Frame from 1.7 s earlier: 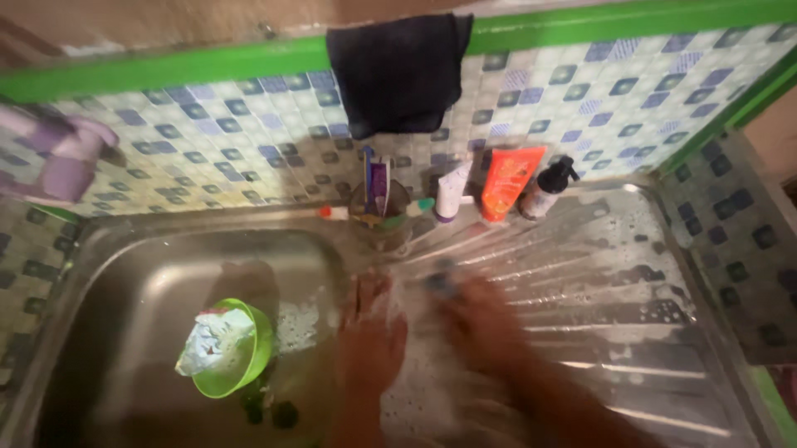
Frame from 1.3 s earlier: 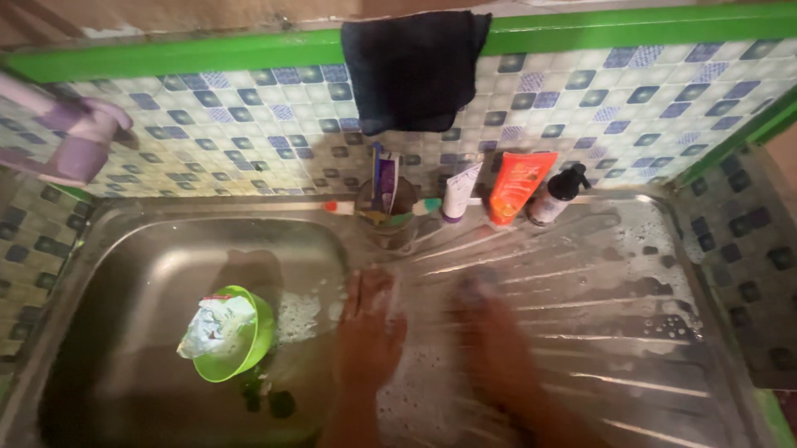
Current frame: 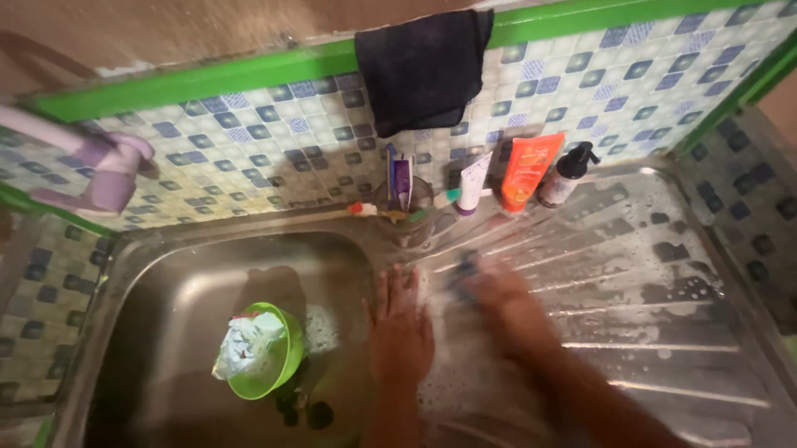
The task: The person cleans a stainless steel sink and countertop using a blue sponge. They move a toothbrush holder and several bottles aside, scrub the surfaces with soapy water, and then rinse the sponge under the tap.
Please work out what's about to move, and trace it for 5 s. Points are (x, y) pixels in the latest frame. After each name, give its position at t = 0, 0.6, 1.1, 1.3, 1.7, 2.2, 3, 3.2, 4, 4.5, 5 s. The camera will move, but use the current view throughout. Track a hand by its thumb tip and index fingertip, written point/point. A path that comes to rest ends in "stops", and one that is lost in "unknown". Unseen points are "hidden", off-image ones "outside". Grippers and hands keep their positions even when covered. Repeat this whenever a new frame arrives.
blue sponge: (466, 274) (506, 260) (463, 269) (553, 273) (483, 272) (504, 258) (513, 286) (463, 276) (501, 283) (522, 280) (555, 262)
left hand: (424, 309)/(412, 269) (420, 305)/(409, 266) (422, 311)/(410, 271) (424, 309)/(413, 270) (429, 309)/(420, 270) (429, 310)/(420, 273) (430, 306)/(422, 271) (425, 309)/(422, 271) (419, 309)/(404, 269) (413, 309)/(395, 269) (415, 306)/(405, 268)
right hand: (489, 295)/(479, 275) (517, 278)/(514, 249) (470, 294)/(452, 269) (540, 300)/(538, 263) (500, 292)/(482, 263) (519, 270)/(505, 244) (531, 304)/(517, 287) (484, 292)/(464, 273) (503, 311)/(499, 277) (525, 300)/(518, 276) (544, 287)/(552, 249)

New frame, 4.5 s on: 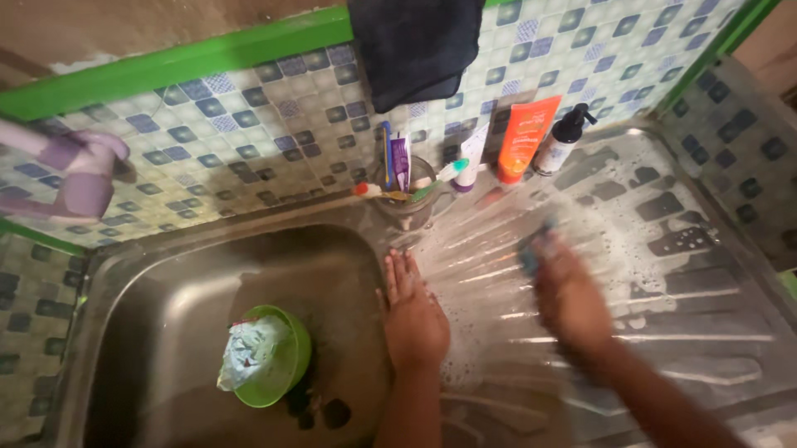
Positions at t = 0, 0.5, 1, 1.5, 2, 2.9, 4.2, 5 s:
blue sponge: (534, 251) (567, 229) (558, 225) (499, 237) (461, 262) (569, 221) (444, 264) (540, 227)
left hand: (427, 290)/(406, 252) (429, 287)/(415, 250) (431, 285)/(414, 252) (456, 292)/(425, 261) (460, 288)/(426, 249) (446, 288)/(422, 250) (433, 284)/(414, 251) (435, 288)/(417, 249)
right hand: (539, 271)/(529, 248) (558, 256)/(563, 217) (559, 245)/(561, 208) (508, 251)/(496, 229) (479, 290)/(463, 250) (570, 240)/(553, 223) (459, 295)/(437, 264) (548, 246)/(536, 215)

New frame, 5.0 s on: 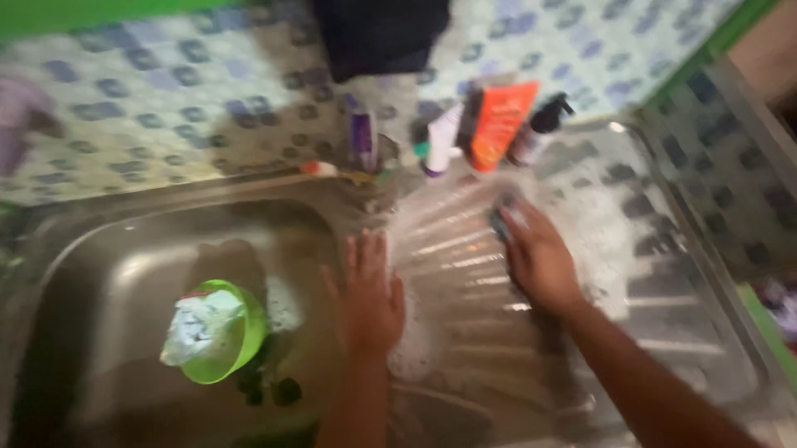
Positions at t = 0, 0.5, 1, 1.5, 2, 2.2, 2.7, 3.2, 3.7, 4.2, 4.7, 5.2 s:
blue sponge: (504, 218) (525, 204) (519, 191) (561, 182) (514, 218) (612, 186) (524, 231) (462, 298) (482, 330) (559, 307) (522, 261) (387, 264)
left hand: (396, 275)/(380, 234) (401, 281)/(385, 238) (403, 278)/(385, 236) (405, 279)/(389, 235) (404, 279)/(388, 243) (399, 284)/(377, 250) (401, 329)/(375, 290) (395, 336)/(374, 299) (394, 333)/(377, 296) (395, 337)/(380, 303) (390, 336)/(375, 301) (399, 334)/(377, 312)
right hand: (511, 237)/(501, 205) (525, 229)/(522, 196) (529, 201)/(509, 184) (577, 199)/(558, 175) (538, 219)/(529, 184) (626, 212)/(622, 182) (543, 247)/(546, 227) (472, 320)/(471, 293) (482, 350)/(490, 315) (561, 328)/(567, 290) (536, 268)/(525, 249) (413, 291)/(396, 270)

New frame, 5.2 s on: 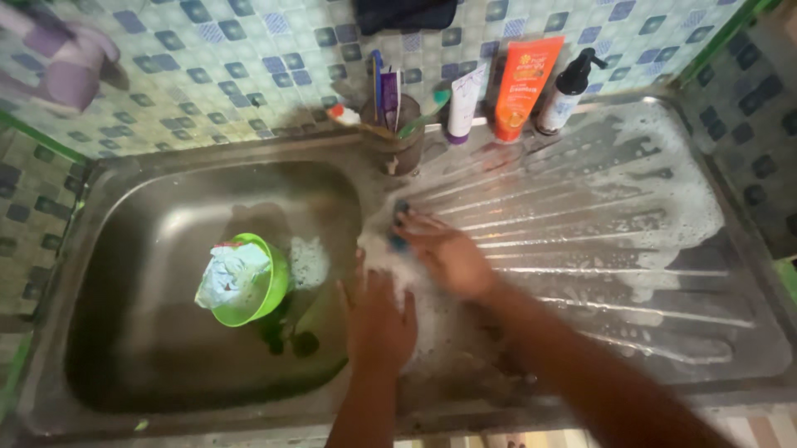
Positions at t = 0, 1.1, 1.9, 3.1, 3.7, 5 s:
blue sponge: (401, 228) (525, 207) (406, 283) (406, 241) (387, 202) (397, 217)
left hand: (407, 292)/(389, 272) (422, 298)/(428, 254) (382, 310)/(369, 280) (377, 321)/(366, 281) (369, 277)/(357, 255) (300, 304)/(282, 288)
right hand: (424, 255)/(409, 234) (534, 227)/(523, 208) (419, 308)/(404, 275) (407, 260)/(409, 233) (402, 220)/(391, 202) (421, 222)/(422, 218)

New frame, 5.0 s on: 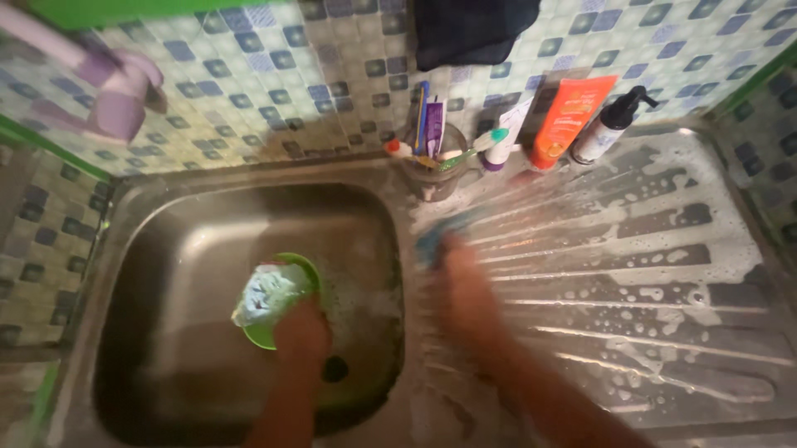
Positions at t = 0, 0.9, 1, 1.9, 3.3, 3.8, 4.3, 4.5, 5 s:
blue sponge: (436, 241) (530, 235) (600, 236) (551, 234) (570, 224) (578, 240) (543, 233) (647, 209) (652, 204)
left hand: (325, 322)/(307, 305) (445, 281)/(428, 238) (450, 280)/(432, 237) (478, 265)/(453, 219) (473, 260)/(463, 221) (465, 268)/(455, 231) (466, 273)/(456, 236) stops
right hand: (463, 248)/(461, 243) (537, 265)/(539, 239) (584, 262)/(595, 240) (573, 251)/(571, 218) (603, 230)/(585, 218) (587, 256)/(596, 223) (541, 262)/(531, 231) (633, 214)/(638, 191) (645, 203)/(668, 181)

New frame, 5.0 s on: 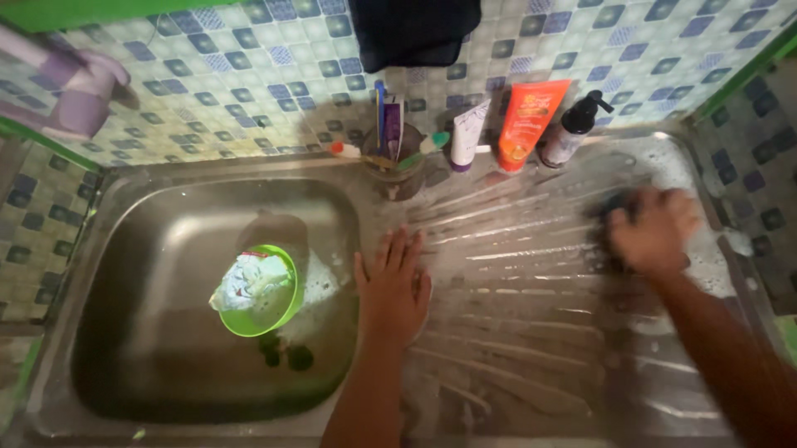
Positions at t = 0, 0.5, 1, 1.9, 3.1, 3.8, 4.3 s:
blue sponge: (618, 214) (529, 222) (477, 233) (580, 196) (558, 203) (617, 246) (471, 279)
left hand: (426, 274)/(419, 234) (427, 271)/(418, 231) (427, 271)/(420, 231) (424, 272)/(412, 228) (423, 272)/(401, 229) (407, 299)/(394, 257) (393, 316)/(374, 279)
right hand: (611, 212)/(634, 192) (543, 240)/(532, 211) (484, 237)/(488, 221) (582, 205)/(577, 181) (574, 213)/(562, 198) (623, 262)/(622, 241) (488, 295)/(476, 268)

